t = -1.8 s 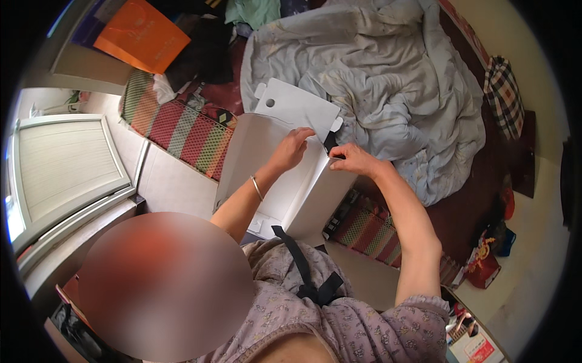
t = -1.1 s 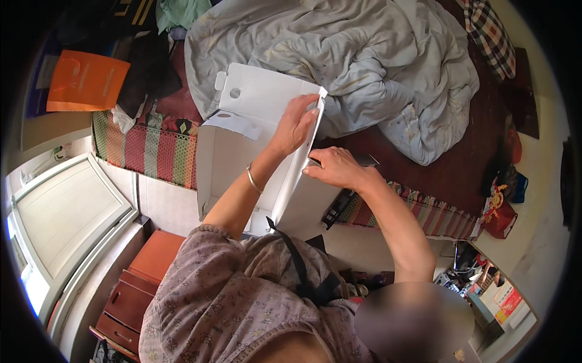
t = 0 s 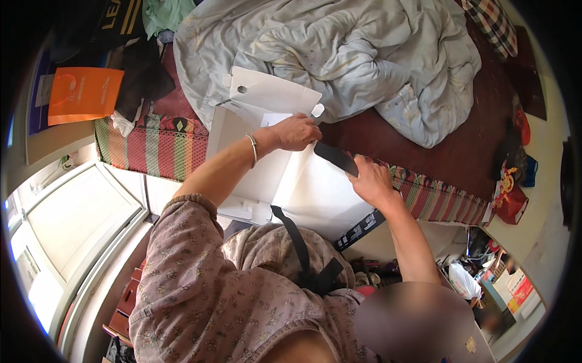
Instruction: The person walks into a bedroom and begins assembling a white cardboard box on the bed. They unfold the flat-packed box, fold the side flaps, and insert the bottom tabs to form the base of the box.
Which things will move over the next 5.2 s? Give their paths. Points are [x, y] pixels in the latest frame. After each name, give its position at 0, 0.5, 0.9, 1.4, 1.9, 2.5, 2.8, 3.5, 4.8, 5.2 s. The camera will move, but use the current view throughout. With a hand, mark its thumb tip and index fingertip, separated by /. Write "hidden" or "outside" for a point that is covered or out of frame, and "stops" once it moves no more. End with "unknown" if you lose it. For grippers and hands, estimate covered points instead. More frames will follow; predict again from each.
white and black cardboard shoebox: [259, 150] [263, 149] [266, 149] [223, 126] [229, 116] stops
white cardboard lid with black edge: [332, 195] [338, 202] [347, 212] [405, 232] [417, 190] [397, 179] [398, 177] [424, 180] [390, 108] [391, 107]
pale grey quilt: [336, 50] [336, 50] [336, 50] [336, 50] [336, 50] [336, 50] [336, 50] [336, 50] [366, 42] [360, 36]
left hand: [310, 141]/[309, 141] [317, 144]/[319, 144] [321, 142]/[325, 146] [219, 47]/[216, 47] [329, 141]/[331, 111] [361, 163]/[364, 165] [340, 146]/[351, 157] [335, 168]/[332, 166] [348, 96]/[352, 87] [341, 97]/[340, 88]
right hand: [349, 173]/[360, 165] [361, 188]/[365, 180] [366, 204]/[367, 198] [436, 249]/[437, 247] [417, 234]/[418, 228] [394, 232]/[393, 221] [386, 236]/[387, 223] [410, 219]/[403, 212] [403, 149]/[399, 151] [402, 151]/[398, 152]

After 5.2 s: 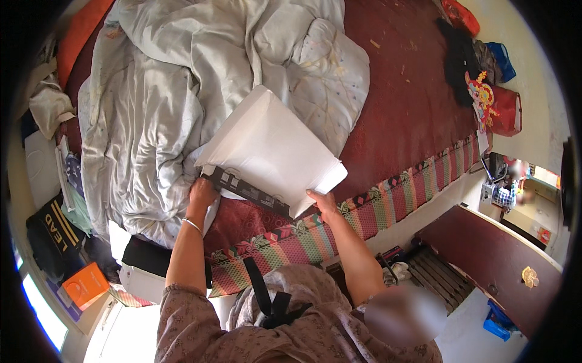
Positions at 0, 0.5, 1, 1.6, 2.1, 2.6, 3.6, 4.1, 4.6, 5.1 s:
white cardboard lid with black edge: [271, 152] [295, 158] [327, 189] [406, 184] [425, 199] [434, 187] [419, 156] [440, 113] stops
pale grey quilt: [209, 95] [191, 110] [199, 88] stops
left hand: [215, 191]/[212, 180] [215, 185]/[209, 179] [281, 228]/[286, 231] [397, 221]/[392, 210] [415, 225]/[415, 213] [431, 224]/[435, 218] [418, 202]/[416, 195] [356, 229]/[343, 220] [226, 281]/[207, 289] [209, 257]/[196, 257]
right hand: [307, 191]/[309, 189] [319, 226]/[323, 214] [332, 275]/[340, 263] [416, 264]/[420, 253] [433, 262]/[436, 254] [426, 258]/[428, 247] [427, 233]/[426, 220] [439, 173]/[432, 173] [401, 222]/[398, 217] [371, 239]/[367, 233]

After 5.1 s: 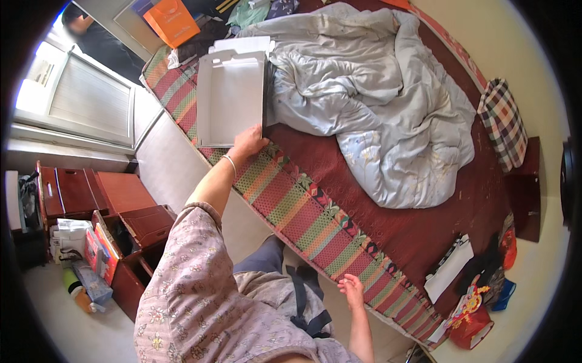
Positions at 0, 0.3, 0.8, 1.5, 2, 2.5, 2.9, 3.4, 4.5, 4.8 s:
white and black cardboard shoebox: [235, 98] [247, 114] [366, 249] [359, 250] [368, 270] [371, 261] [368, 258] [370, 265] [385, 271] [375, 266]
left hand: [266, 141]/[258, 129] [273, 165]/[269, 162] [334, 294]/[347, 282] [328, 220]/[329, 211] [344, 246]/[338, 242] [334, 232]/[329, 230] [329, 226]/[323, 222] [338, 233]/[333, 231] [323, 291]/[340, 285] [323, 287]/[331, 282]
right hand: [345, 281]/[345, 276] [349, 271]/[349, 266] [371, 260]/[379, 259] [370, 274]/[369, 269] [383, 276]/[381, 279] [389, 282]/[389, 287] [386, 282]/[390, 284] [392, 279]/[391, 279] [401, 287]/[411, 285] [349, 306]/[352, 303]

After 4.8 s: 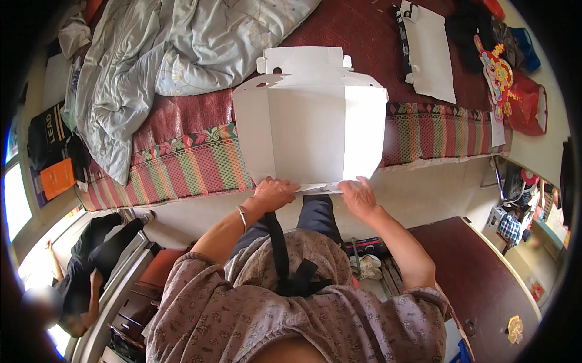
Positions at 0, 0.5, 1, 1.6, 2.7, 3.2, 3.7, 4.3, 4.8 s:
white and black cardboard shoebox: [309, 132] [322, 106] [350, 104] [322, 88] [351, 112] [342, 89] [335, 85] [238, 135] [135, 106]
narrow black and white cardboard side panel: hidden hidden hidden hidden hidden hidden hidden [386, 85] [438, 93]
left hand: [290, 200]/[296, 186] [271, 173]/[274, 148] [303, 153]/[309, 132] [275, 109]/[270, 96] outside outside outside [139, 24]/[140, 26] [42, 133]/[53, 133]
right hand: [343, 192]/[343, 186] [377, 167]/[380, 156] [374, 160]/[380, 131] [387, 154]/[404, 142] [445, 160]/[454, 157] [477, 143]/[490, 133] [443, 76]/[447, 74] [466, 158]/[471, 160] [463, 152]/[467, 159]

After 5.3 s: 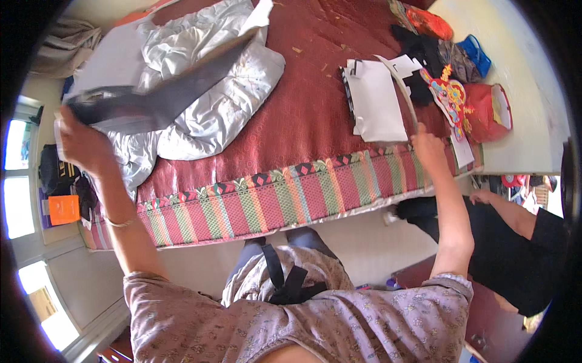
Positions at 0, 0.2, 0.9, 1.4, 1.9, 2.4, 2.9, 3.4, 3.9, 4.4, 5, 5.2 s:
white and black cardboard shoebox: [159, 91] [272, 102] [287, 162] [286, 150] [306, 221] [397, 262] [433, 260] [412, 264] [420, 256] [417, 246] [383, 264] [387, 264]
left hand: [79, 115]/[69, 107] [231, 171]/[230, 161] [245, 187]/[245, 185] [243, 162]/[247, 156] [253, 180]/[259, 182] [392, 227]/[391, 217] [460, 207]/[451, 196] [443, 184]/[428, 177] [455, 211]/[440, 208] [444, 206]/[428, 206] [395, 207]/[386, 204] [397, 203]/[385, 203]
right hand: [414, 135]/[421, 130] [376, 143]/[376, 135] [338, 208]/[338, 202] [335, 195]/[339, 177] [360, 197]/[362, 185] [441, 251]/[439, 243] [459, 275]/[462, 274] [446, 291]/[448, 291] [436, 301]/[435, 272] [422, 257]/[424, 255] [392, 278]/[396, 273] [399, 282]/[400, 278]

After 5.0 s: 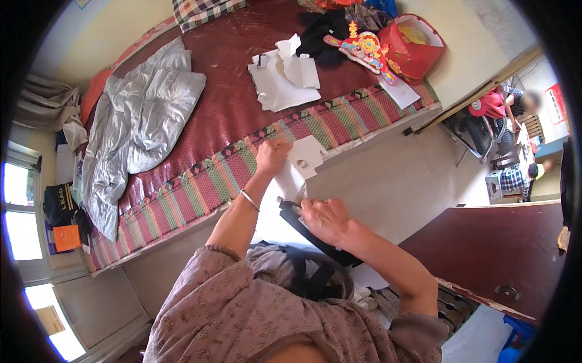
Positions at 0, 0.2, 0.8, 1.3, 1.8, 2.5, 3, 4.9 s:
white and black cardboard shoebox: [296, 204] [300, 202] [285, 201] [313, 166] [323, 160] [337, 147] [330, 118] [343, 58]
left hand: [291, 144]/[286, 147] [287, 138]/[280, 144] [264, 112]/[260, 117] [307, 68]/[295, 80] [315, 69]/[301, 83] [350, 87]/[334, 89] [329, 69]/[318, 81] [334, 79]/[341, 64]
right hand: [303, 213]/[311, 209] [316, 217]/[327, 218] [317, 233]/[316, 229] [340, 200]/[346, 163] [343, 213]/[343, 162] [350, 190]/[362, 189] [336, 146]/[345, 147] [369, 55]/[371, 60]

